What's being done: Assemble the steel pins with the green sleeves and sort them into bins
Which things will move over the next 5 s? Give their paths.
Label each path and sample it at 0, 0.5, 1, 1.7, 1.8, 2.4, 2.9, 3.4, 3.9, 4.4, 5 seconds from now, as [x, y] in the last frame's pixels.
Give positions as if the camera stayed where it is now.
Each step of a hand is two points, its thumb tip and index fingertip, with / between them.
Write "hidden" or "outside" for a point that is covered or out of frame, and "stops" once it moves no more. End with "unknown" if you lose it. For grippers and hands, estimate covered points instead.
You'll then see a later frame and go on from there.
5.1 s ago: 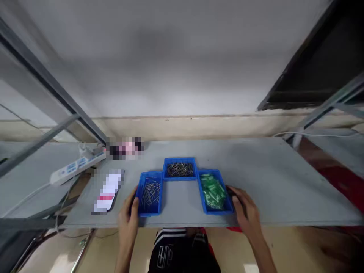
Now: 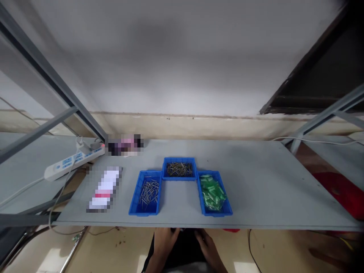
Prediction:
handful of green plastic bags: [213, 193] [213, 193] [213, 193] [213, 193] [210, 192] [209, 189] [217, 185] [182, 195] [179, 195] [182, 193] [181, 193]
right hand: [196, 231]/[193, 225] [203, 243]/[197, 236] [225, 192]/[221, 185] [212, 200]/[206, 180] [212, 200]/[205, 181] [212, 190]/[205, 182] [221, 186]/[218, 179] [189, 203]/[182, 191] [190, 204]/[180, 189] [186, 211]/[181, 194] [211, 175]/[209, 171]

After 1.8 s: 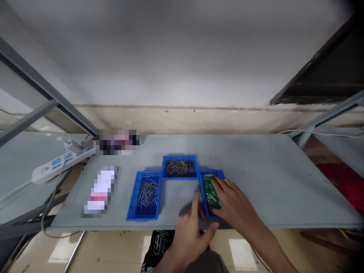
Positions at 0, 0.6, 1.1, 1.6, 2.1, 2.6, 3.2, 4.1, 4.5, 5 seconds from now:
handful of green plastic bags: [213, 192] [212, 189] [222, 187] [183, 200] [180, 199] [183, 198] [183, 203] stops
left hand: [215, 223]/[199, 190] [213, 221]/[203, 191] [212, 225]/[200, 194] [179, 238]/[176, 216] [183, 225]/[180, 204] [181, 221]/[187, 222] [179, 210]/[182, 208] [177, 242]/[186, 237] [183, 238]/[189, 229] [216, 223]/[216, 217]
right hand: [215, 200]/[208, 181] [215, 190]/[208, 182] [227, 188]/[223, 180] [191, 206]/[183, 195] [192, 207]/[181, 191] [188, 215]/[183, 198] [215, 176]/[212, 171] [171, 200]/[168, 200] [220, 193]/[214, 185] [215, 198]/[205, 186]

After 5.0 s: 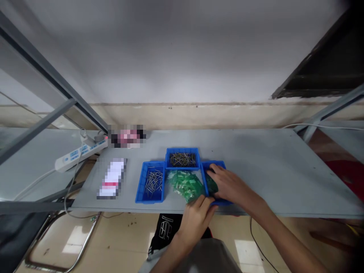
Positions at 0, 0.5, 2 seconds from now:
handful of green plastic bags: [213, 183] [214, 184] [173, 182]
left hand: [215, 207]/[215, 203] [215, 207]/[214, 207] [180, 213]/[181, 201]
right hand: [216, 187]/[206, 176] [215, 189]/[209, 180] [172, 177]/[175, 179]

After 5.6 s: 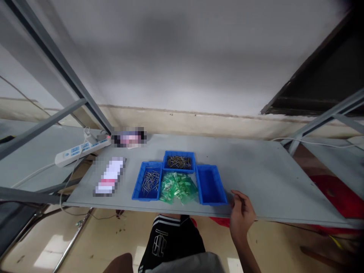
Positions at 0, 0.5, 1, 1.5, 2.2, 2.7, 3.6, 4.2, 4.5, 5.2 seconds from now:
right hand: [236, 196]/[233, 193] [237, 198]/[235, 192] [235, 197]/[234, 193] [236, 182]/[231, 179] [229, 181]/[224, 180] [230, 181]/[225, 180] [230, 183]/[225, 180] [231, 185]/[226, 182] [237, 186]/[230, 182] [172, 186]/[173, 185]

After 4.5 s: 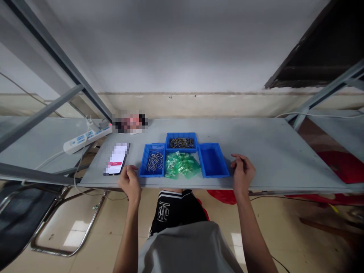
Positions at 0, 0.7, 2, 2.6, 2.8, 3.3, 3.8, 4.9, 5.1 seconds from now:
small green plastic bag: hidden [179, 161] [188, 177] [185, 184] [186, 180] [189, 184] [212, 158] stops
small green plastic bag: hidden hidden hidden hidden hidden hidden hidden [177, 168] [187, 169]
left hand: [135, 165]/[133, 165] [131, 164]/[137, 170] [180, 178]/[183, 180] [182, 185]/[180, 179] [181, 187]/[180, 187] [185, 185]/[180, 175] [175, 177]/[172, 168] [158, 178]/[164, 181] [174, 179]/[178, 180]
right hand: [239, 158]/[232, 156] [176, 161]/[177, 161] [197, 176]/[194, 177] [193, 183]/[192, 176] [193, 186]/[193, 186] [200, 187]/[193, 188] [215, 166]/[213, 163] [180, 170]/[182, 174] [193, 170]/[193, 177]

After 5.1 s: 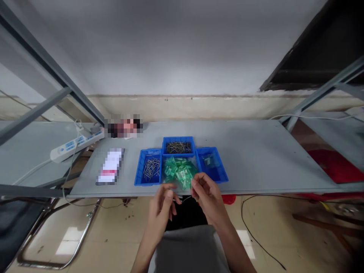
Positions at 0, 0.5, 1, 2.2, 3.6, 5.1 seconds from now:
small green plastic bag: [185, 178] [188, 187] [184, 191] [209, 165] stops
left hand: [172, 190]/[176, 190] [184, 192]/[181, 200] [177, 194]/[174, 190] [170, 187]/[175, 192] [179, 187]/[179, 201] [184, 195]/[182, 189]
right hand: [191, 180]/[192, 187] [197, 190]/[198, 194] [197, 190]/[193, 185] [222, 173]/[219, 167] [193, 190]/[195, 198] [198, 193]/[197, 192]

